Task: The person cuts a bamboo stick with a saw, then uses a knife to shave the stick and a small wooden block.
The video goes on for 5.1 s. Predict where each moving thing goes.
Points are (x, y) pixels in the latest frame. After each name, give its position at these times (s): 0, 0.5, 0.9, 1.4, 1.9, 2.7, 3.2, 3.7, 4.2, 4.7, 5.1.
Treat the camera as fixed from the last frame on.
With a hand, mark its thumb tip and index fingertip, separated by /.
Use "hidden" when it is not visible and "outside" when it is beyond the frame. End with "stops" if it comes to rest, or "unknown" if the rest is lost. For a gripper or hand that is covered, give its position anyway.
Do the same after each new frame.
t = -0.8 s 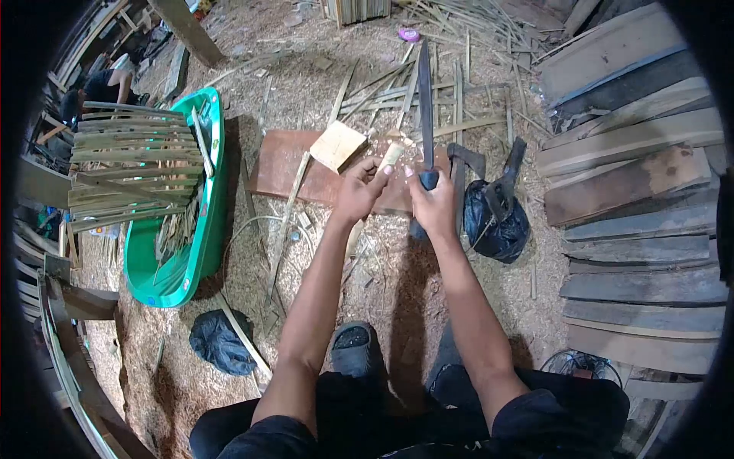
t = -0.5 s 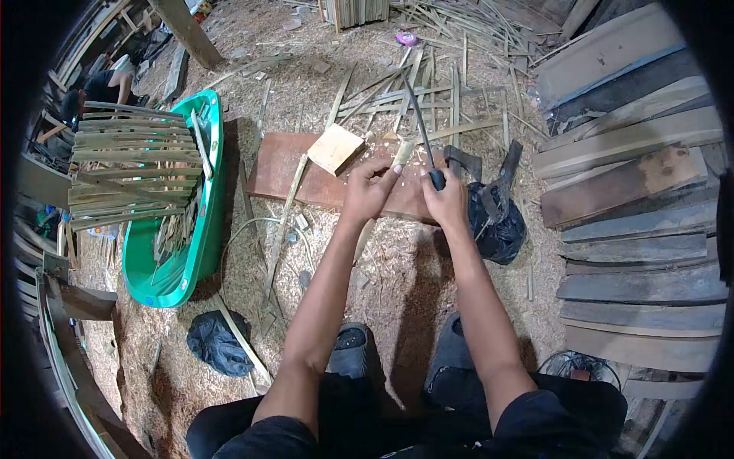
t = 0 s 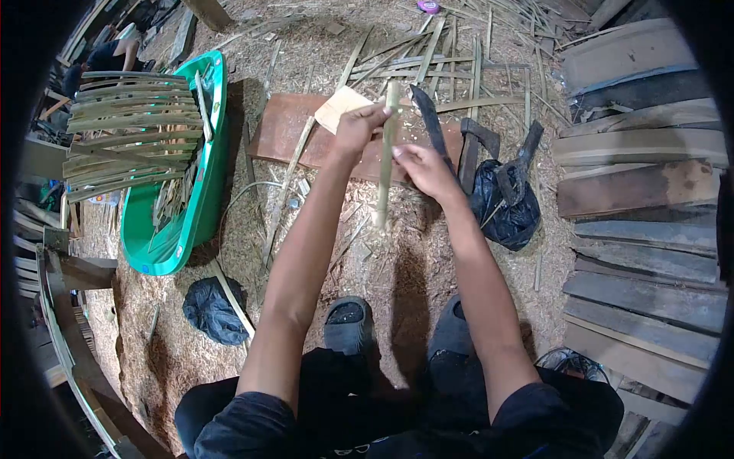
short bamboo stick: (387, 157) (416, 131) (433, 132) (421, 126) (428, 128) (432, 101) (424, 107) (416, 86) (436, 95) (448, 94) (438, 103)
small wooden block: (341, 111) (354, 107) (361, 129) (354, 135) (363, 117) (392, 151) (380, 149) (384, 149) (388, 145) stops
left hand: (388, 109)/(393, 109) (361, 133)/(333, 99) (380, 138)/(353, 121) (353, 164)/(360, 120) (360, 125)/(356, 104) (390, 162)/(393, 129) (378, 162)/(370, 133) (377, 158)/(369, 129) (387, 161)/(387, 119) (376, 160)/(368, 132) (378, 157)/(373, 143)
right hand: (395, 155)/(393, 156) (417, 142)/(414, 138) (429, 144)/(426, 138) (419, 137)/(420, 130) (422, 136)/(430, 127) (429, 107)/(432, 100) (426, 111)/(419, 107) (416, 98)/(414, 94) (436, 96)/(433, 92) (452, 96)/(448, 91) (439, 108)/(442, 101)

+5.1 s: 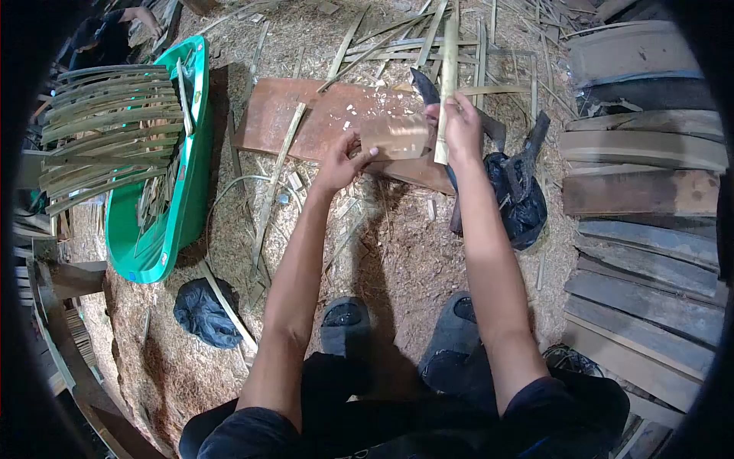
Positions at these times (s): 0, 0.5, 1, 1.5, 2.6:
long dark knife: (429, 92) (429, 92) (440, 120) (403, 106) (381, 163)
short bamboo stick: (447, 92) (387, 144) stops
small wooden block: (393, 135) (348, 117) (337, 117) stops
left hand: (377, 149)/(371, 133) (339, 111)/(332, 97) (333, 132)/(330, 91) (331, 133)/(323, 106) (331, 129)/(322, 101)
right hand: (447, 97)/(448, 89) (408, 154)/(417, 135) (434, 139)/(448, 145) (374, 162)/(382, 188) (375, 198)/(381, 209)

